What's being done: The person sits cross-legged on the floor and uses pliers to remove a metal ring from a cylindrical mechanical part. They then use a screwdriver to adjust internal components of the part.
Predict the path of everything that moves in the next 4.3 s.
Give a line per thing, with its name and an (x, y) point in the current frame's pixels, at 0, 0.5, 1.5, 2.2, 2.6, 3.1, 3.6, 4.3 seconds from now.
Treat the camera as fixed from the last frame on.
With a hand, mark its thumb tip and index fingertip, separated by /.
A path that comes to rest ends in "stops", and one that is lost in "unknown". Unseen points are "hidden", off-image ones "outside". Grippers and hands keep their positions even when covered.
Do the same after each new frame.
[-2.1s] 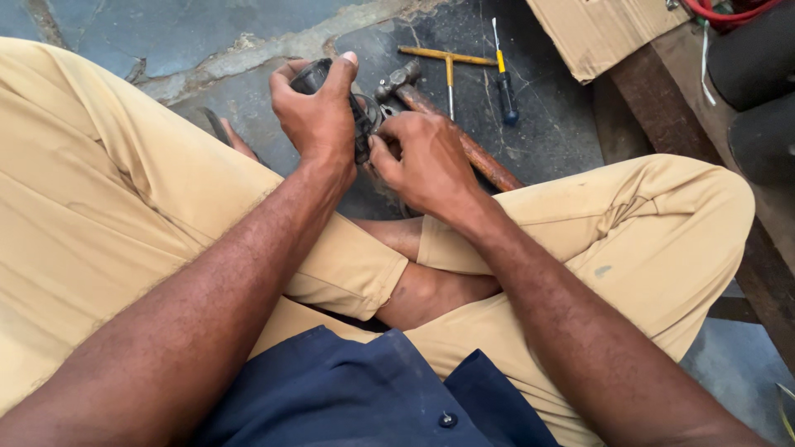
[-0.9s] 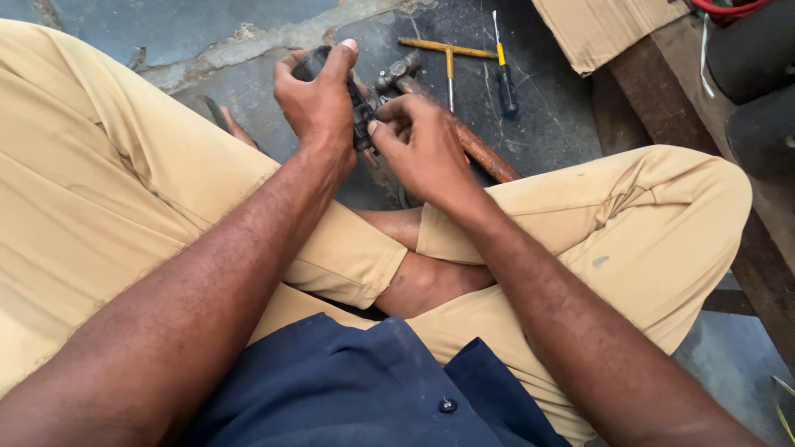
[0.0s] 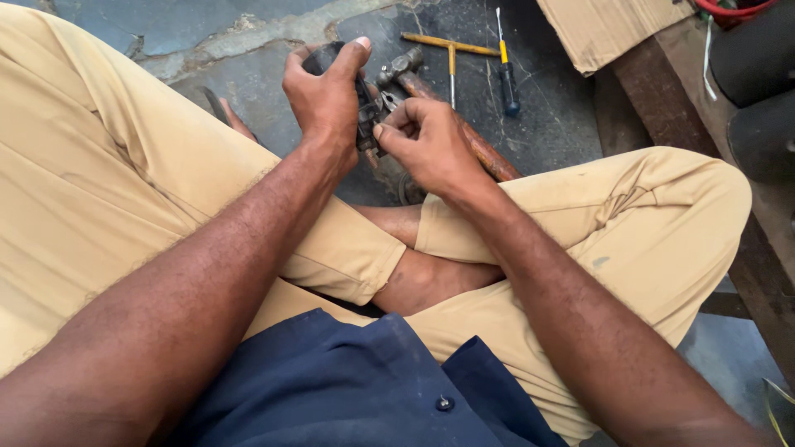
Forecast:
black cylindrical solenoid body: (328, 63) (327, 68) (332, 67) (312, 47) (313, 46) (312, 44) (316, 40) (337, 62)
black solenoid cap with terminals: (368, 122) (367, 123) (356, 108) (335, 93) (332, 90) (335, 88) (336, 87) (357, 101)
red-handled pliers: (393, 106) (399, 113) (409, 124) (383, 139) (383, 135) (377, 142) (374, 142) (388, 157)
left hand: (363, 43)/(327, 44) (363, 50)/(331, 51) (313, 30)/(338, 52) (281, 10)/(314, 27) (276, 4)/(313, 20) outside/(307, 20) outside/(315, 18) (331, 18)/(337, 34)
right hand: (373, 129)/(383, 133) (372, 128)/(375, 124) (417, 139)/(427, 130) (408, 161)/(372, 145) (408, 143)/(366, 137) (396, 147)/(357, 149) (399, 152)/(360, 151) (416, 173)/(375, 171)

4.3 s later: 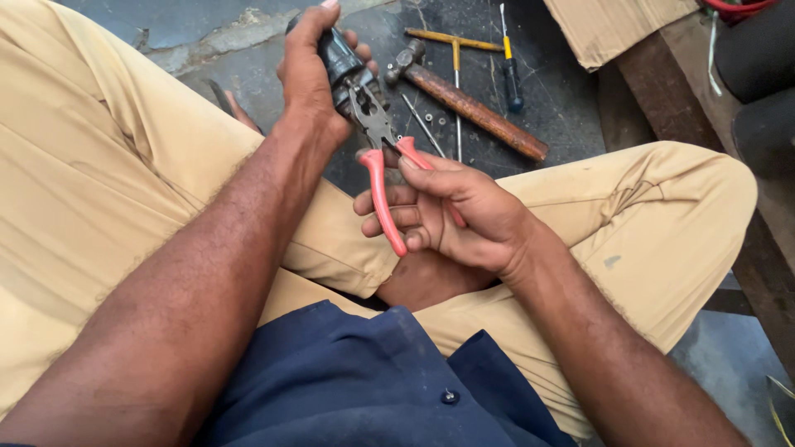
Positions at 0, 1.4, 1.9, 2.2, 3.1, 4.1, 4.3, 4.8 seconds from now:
left hand: (329, 6)/(334, 23) (313, 4)/(327, 17) outside/(326, 10) outside/(339, 15) (318, 0)/(334, 15) (327, 6)/(336, 19) (317, 1)/(338, 18) outside/(338, 16)
right hand: (416, 166)/(374, 163) (410, 159)/(365, 148) (408, 157)/(362, 161) (407, 155)/(372, 160) (408, 154)/(364, 158) (394, 166)/(382, 162) (397, 161)/(360, 172) (404, 160)/(363, 169)

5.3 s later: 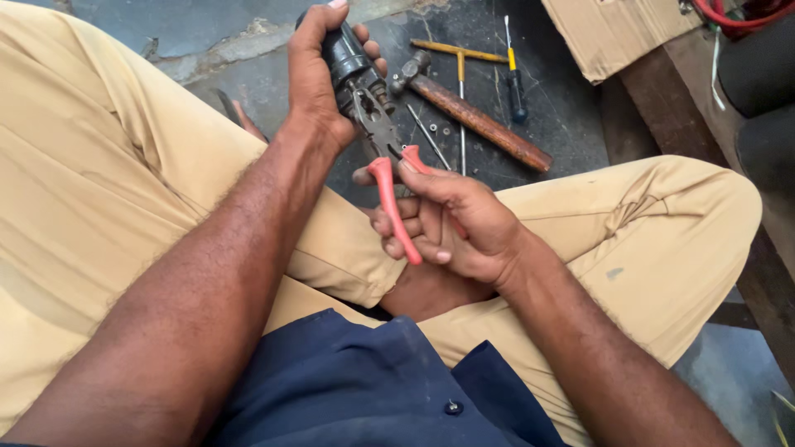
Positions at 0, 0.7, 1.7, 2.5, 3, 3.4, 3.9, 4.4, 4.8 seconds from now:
black cylindrical solenoid body: (342, 52) (350, 55) (347, 55) (348, 56) (354, 55) (352, 56) (336, 67) (340, 78) (333, 71)
red-handled pliers: (394, 161) (397, 167) (400, 159) (400, 160) (406, 165) (404, 167) (416, 161) (420, 114) hidden
left hand: (337, 4)/(352, 26) (346, 12)/(348, 23) (339, 10)/(348, 23) (341, 9)/(353, 28) (353, 11)/(353, 25) (351, 14)/(349, 26) (335, 31)/(322, 43) (323, 37)/(306, 55) (338, 48)/(307, 52)
right hand: (413, 167)/(373, 180) (398, 173)/(380, 182) (414, 164)/(380, 183) (417, 167)/(384, 181) (405, 170)/(393, 177) (404, 171)/(390, 176) (425, 177)/(411, 181) (413, 108)/(427, 83) (381, 110)/(387, 111)

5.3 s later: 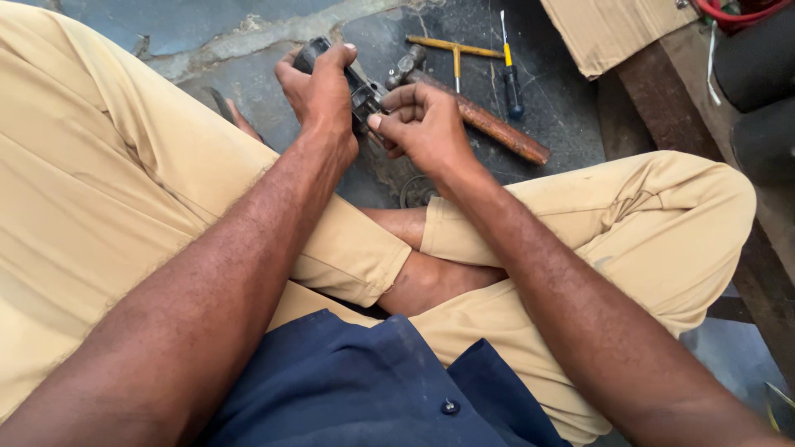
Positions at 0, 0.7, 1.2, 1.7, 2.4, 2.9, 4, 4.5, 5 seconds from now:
black cylindrical solenoid body: (328, 65) (334, 72) (337, 81) (345, 86) (344, 84) (346, 83) (349, 91) (349, 89) (345, 83)
left hand: (345, 49)/(302, 51) (347, 56)/(308, 59) (343, 61)/(310, 73) (346, 64)/(314, 83) (343, 64)/(315, 78) (341, 60)/(313, 77) (343, 67)/(312, 85) (346, 67)/(314, 85) (340, 47)/(337, 74)
right hand: (374, 118)/(382, 109) (374, 113)/(384, 112) (379, 119)/(380, 111) (381, 120)/(383, 112) (378, 116)/(391, 119) (378, 115)/(386, 113) (383, 121)/(393, 122) (386, 121)/(389, 108) (416, 124)/(409, 114)

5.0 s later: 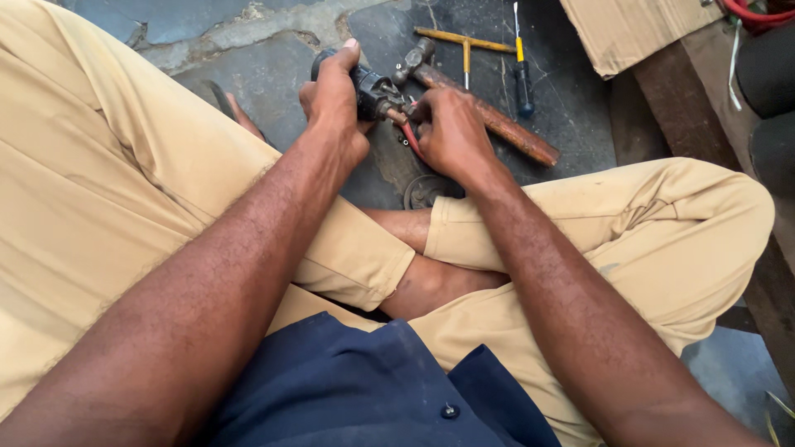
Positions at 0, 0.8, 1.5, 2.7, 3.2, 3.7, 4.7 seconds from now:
black cylindrical solenoid body: (354, 81) (376, 66) (372, 61) (320, 41) (333, 43) (356, 44) (351, 30)
black solenoid cap with terminals: (384, 99) (415, 84) (406, 103) (416, 113) (417, 124) (423, 123) (438, 144)
metal pin with copper contact plate: hidden hidden hidden (322, 43) (333, 44) (363, 48) hidden
left hand: (350, 45)/(345, 72) (365, 30)/(356, 53) (352, 16)/(390, 48) (268, 21)/(325, 20) (287, 25)/(348, 23) (318, 5)/(374, 27) (402, 26)/(371, 21)
right hand: (424, 124)/(418, 114) (410, 69)/(403, 85) (418, 61)/(390, 105) (416, 78)/(408, 122) (403, 141)/(426, 82) (420, 149)/(434, 89) (497, 58)/(504, 48)

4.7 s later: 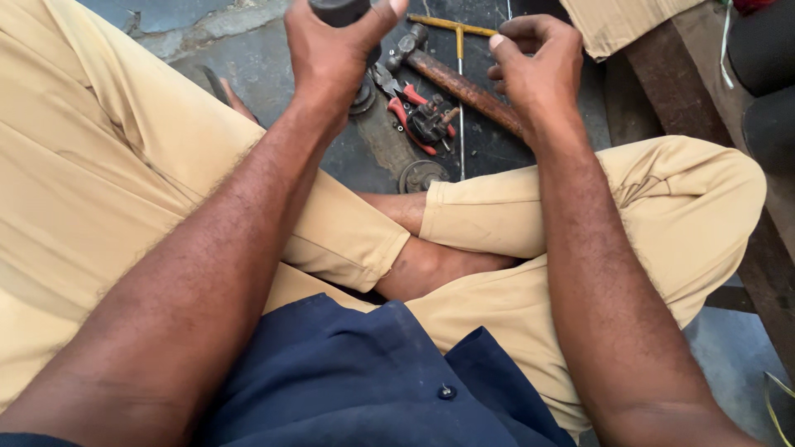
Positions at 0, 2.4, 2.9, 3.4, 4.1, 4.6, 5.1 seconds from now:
black cylindrical solenoid body: (342, 12) (359, 12) (411, 35) (481, 22) (450, 33) (450, 33) (441, 16)
left hand: (395, 7)/(363, 2) (386, 4)/outside (407, 69)/(389, 15) (457, 49)/(425, 3) (464, 96)/(450, 1) (467, 99)/outside (466, 59)/(438, 2)
right hand: (495, 41)/(502, 31) (424, 41)/(414, 57) (391, 64)/(424, 24) (517, 13)/(464, 7) (489, 35)/(425, 28) (487, 32)/(418, 28) (485, 24)/(419, 24)

